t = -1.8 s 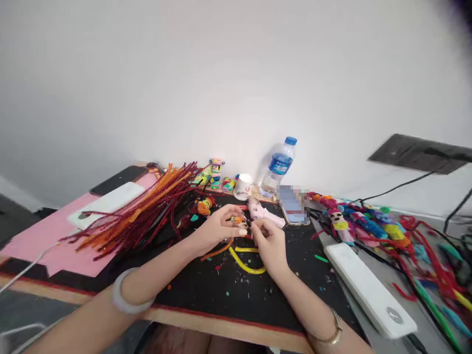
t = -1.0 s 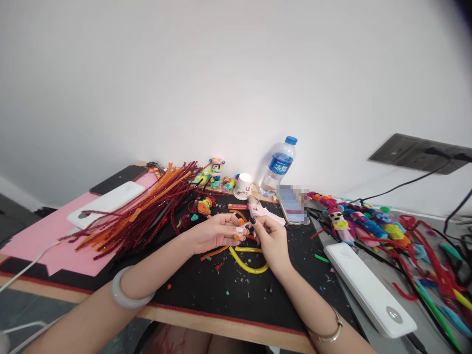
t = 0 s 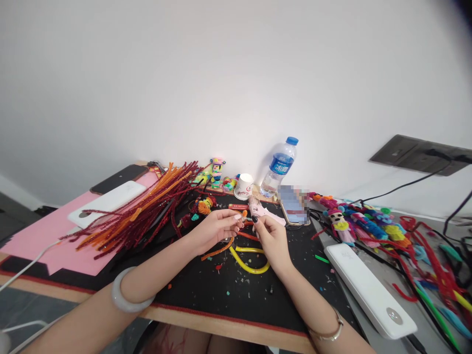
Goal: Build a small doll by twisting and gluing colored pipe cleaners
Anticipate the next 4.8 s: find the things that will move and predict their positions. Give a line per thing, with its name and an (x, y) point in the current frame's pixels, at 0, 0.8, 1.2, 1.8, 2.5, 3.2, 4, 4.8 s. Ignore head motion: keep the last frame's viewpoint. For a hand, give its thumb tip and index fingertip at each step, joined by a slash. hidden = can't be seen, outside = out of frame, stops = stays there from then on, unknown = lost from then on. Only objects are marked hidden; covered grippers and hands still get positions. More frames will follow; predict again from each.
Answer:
small orange and white doll head: (242, 216) (245, 240) (243, 239) (236, 222) (238, 235) (240, 231) (240, 223) (238, 230)
left hand: (241, 217)/(243, 219) (247, 241)/(242, 231) (240, 240)/(239, 234) (235, 214)/(227, 212) (242, 236)/(235, 229) (236, 231)/(233, 226) (236, 222)/(231, 219) (241, 228)/(232, 223)
right hand: (256, 219)/(257, 233) (249, 225)/(254, 236) (249, 228)/(252, 238) (247, 231)/(239, 230) (243, 234)/(238, 232) (248, 230)/(241, 228) (245, 231)/(245, 237) (242, 235)/(247, 236)

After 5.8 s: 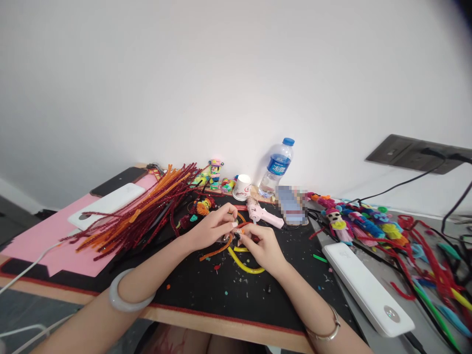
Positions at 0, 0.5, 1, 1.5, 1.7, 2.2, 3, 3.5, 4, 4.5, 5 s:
small orange and white doll head: (237, 233) (239, 233) (238, 229) (244, 225) (242, 227) (240, 227) (242, 227) (243, 225) (241, 228) (245, 229) hidden
left hand: (238, 224)/(236, 222) (239, 222)/(235, 235) (240, 222)/(235, 236) (241, 225)/(242, 234) (239, 225)/(235, 236) (237, 224)/(232, 231) (237, 226)/(236, 233) (238, 221)/(232, 237) (240, 227)/(228, 238) (243, 228)/(241, 230) (207, 185)/(208, 175)
right hand: (240, 234)/(239, 243) (241, 232)/(241, 243) (242, 235)/(239, 235) (249, 225)/(249, 236) (247, 228)/(245, 237) (242, 229)/(244, 236) (246, 230)/(246, 237) (251, 225)/(255, 239) (246, 227)/(250, 242) (247, 226)/(250, 240) (256, 222)/(257, 239)

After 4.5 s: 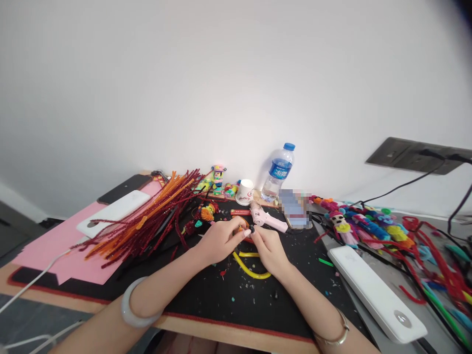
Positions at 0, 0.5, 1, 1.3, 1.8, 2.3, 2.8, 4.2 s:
small orange and white doll head: (249, 234) hidden hidden hidden hidden hidden hidden (244, 223)
dark red pipe cleaner: hidden hidden hidden hidden (170, 174) (196, 162) (274, 248) (293, 259)
left hand: (247, 233)/(245, 234) (211, 191)/(212, 181) (179, 202)/(183, 206) (178, 197)/(180, 195) (177, 166)/(173, 169) (182, 154)/(179, 162) (253, 223)/(252, 223) (244, 222)/(243, 222)
right hand: (252, 230)/(255, 244) (260, 226)/(262, 243) (258, 226)/(260, 244) (259, 225)/(261, 242) (258, 227)/(260, 244) (258, 228)/(256, 240) (258, 228)/(259, 231) (256, 224)/(253, 222)

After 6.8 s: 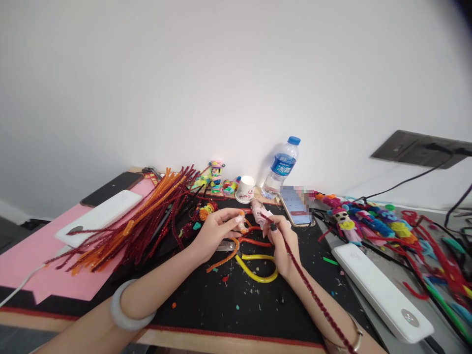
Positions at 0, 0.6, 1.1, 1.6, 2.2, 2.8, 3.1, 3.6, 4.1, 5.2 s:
small orange and white doll head: (241, 224) (244, 237) (235, 220) (234, 215) (234, 214) (234, 214) (232, 212) (244, 231) (251, 243) (245, 229)
dark red pipe cleaner: (306, 280) (209, 287) (258, 281) (240, 279) (239, 276) (239, 277) (239, 277) (223, 275) (230, 276) (276, 281)
left hand: (242, 218)/(243, 214) (247, 231)/(251, 227) (237, 214)/(239, 210) (236, 213)/(234, 209) (235, 215)/(232, 211) (236, 213)/(232, 210) (235, 211)/(231, 209) (246, 227)/(244, 220) (252, 241)/(253, 234) (247, 225)/(244, 222)
right hand: (272, 227)/(264, 224) (266, 223)/(259, 202) (275, 222)/(273, 211) (267, 227)/(265, 223) (264, 229)/(262, 227) (265, 228)/(264, 227) (266, 226)/(264, 221) (271, 227)/(269, 211) (261, 225)/(263, 236) (260, 228)/(258, 240)

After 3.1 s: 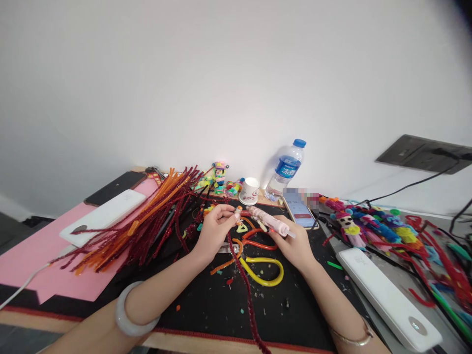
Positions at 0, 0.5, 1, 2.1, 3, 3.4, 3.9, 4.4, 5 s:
small orange and white doll head: (237, 214) (249, 234) (257, 246) (250, 232) stops
dark red pipe cleaner: (245, 280) (228, 278) (236, 280) (282, 285) stops
left hand: (240, 214)/(236, 211) (252, 230)/(250, 223) (259, 244)/(259, 237) (252, 228)/(249, 224) (253, 228)/(250, 225) stops
right hand: (270, 229)/(269, 223) (275, 230)/(273, 214) (266, 228)/(268, 239) (266, 231)/(263, 243) stops

